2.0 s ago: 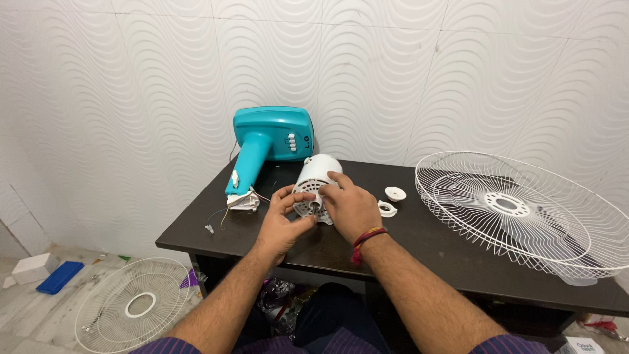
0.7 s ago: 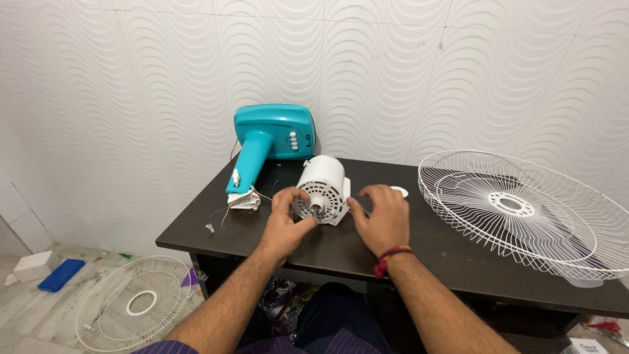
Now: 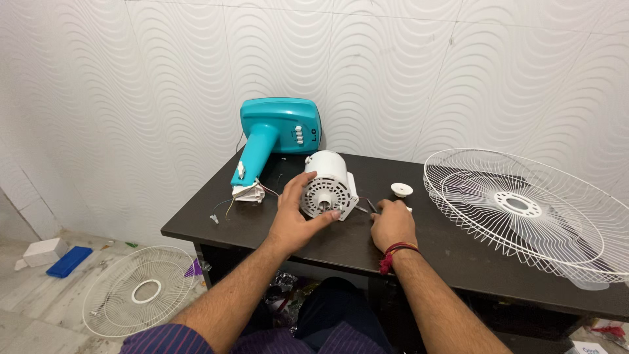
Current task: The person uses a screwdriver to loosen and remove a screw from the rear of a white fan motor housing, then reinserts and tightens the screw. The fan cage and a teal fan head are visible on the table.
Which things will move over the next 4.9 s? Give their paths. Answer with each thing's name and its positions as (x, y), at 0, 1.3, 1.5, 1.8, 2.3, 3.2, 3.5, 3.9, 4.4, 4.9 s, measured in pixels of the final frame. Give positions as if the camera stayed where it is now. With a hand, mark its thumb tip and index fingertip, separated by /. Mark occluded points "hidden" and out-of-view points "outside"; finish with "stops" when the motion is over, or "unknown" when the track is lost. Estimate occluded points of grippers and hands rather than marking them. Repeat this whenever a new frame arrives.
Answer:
green-handled screwdriver: (374, 209) (337, 210) (338, 210) (338, 210) (340, 209) (339, 219) (344, 229) (346, 227) stops
left hand: (336, 217)/(313, 176) (323, 204)/(324, 175) (323, 205)/(324, 175) (324, 206)/(325, 176) (320, 203)/(323, 173) (339, 200)/(334, 216) (343, 203)/(340, 222) (339, 207)/(342, 222) (339, 213)/(331, 212) (336, 209)/(337, 228)
right hand: (374, 217)/(380, 209) (342, 210)/(330, 220) (343, 211)/(330, 220) (343, 211)/(330, 219) (345, 205)/(336, 211) (342, 206)/(340, 213) (345, 219)/(337, 229) (346, 216)/(338, 231) stops

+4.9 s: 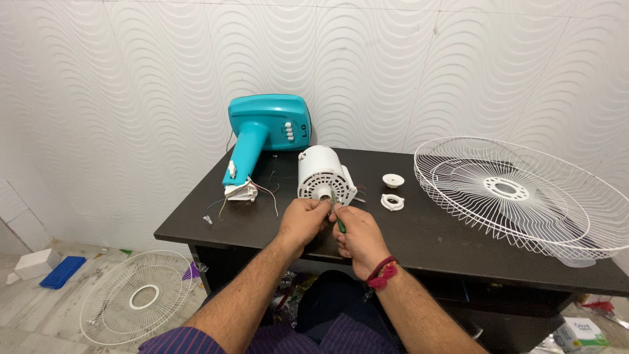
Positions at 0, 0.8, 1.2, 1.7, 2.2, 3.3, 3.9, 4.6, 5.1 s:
green-handled screwdriver: (338, 216) (341, 199) (336, 198) (341, 199) (339, 200) (339, 201) (347, 207) (346, 207) (338, 194)
right hand: (340, 205)/(334, 220) (334, 200)/(342, 211) (339, 203)/(336, 211) (340, 202)/(340, 209) (343, 198)/(341, 200) (338, 207)/(343, 199) (340, 196)/(337, 197) stops

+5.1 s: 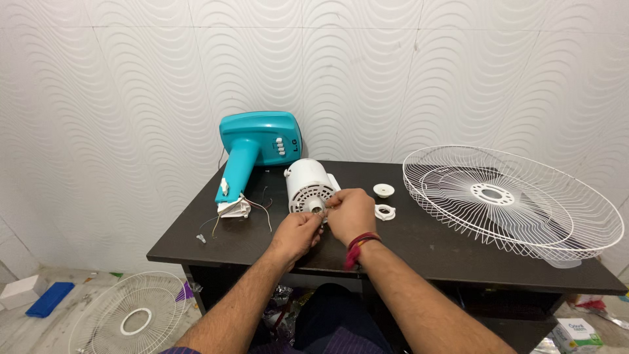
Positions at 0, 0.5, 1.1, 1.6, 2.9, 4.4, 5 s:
green-handled screwdriver: (328, 206) (332, 202) (335, 199) (336, 219) (335, 226) (334, 219) (337, 212)
right hand: (329, 210)/(328, 204) (325, 211)/(318, 205) (327, 200)/(340, 196) (337, 211)/(328, 217) (343, 228)/(332, 235) (344, 222)/(330, 226) (335, 212)/(343, 213)

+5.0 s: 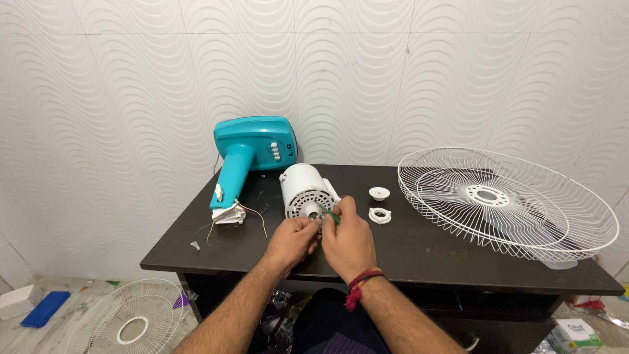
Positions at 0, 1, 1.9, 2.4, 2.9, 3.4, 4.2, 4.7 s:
green-handled screwdriver: (331, 214) (325, 210) (328, 210) (330, 211) (357, 210) (354, 207) (362, 216) hidden
left hand: (318, 222)/(317, 240) (318, 220)/(316, 238) (318, 222)/(316, 238) (318, 221)/(317, 240) (315, 212)/(311, 216) (297, 204)/(292, 174) (309, 200)/(310, 177) (309, 203)/(315, 183)
right hand: (330, 215)/(337, 215) (329, 203)/(331, 219) (326, 210)/(330, 207) (326, 211)/(328, 205) (365, 213)/(361, 209) (358, 219)/(354, 210) (315, 218)/(313, 225) (316, 221)/(315, 230)

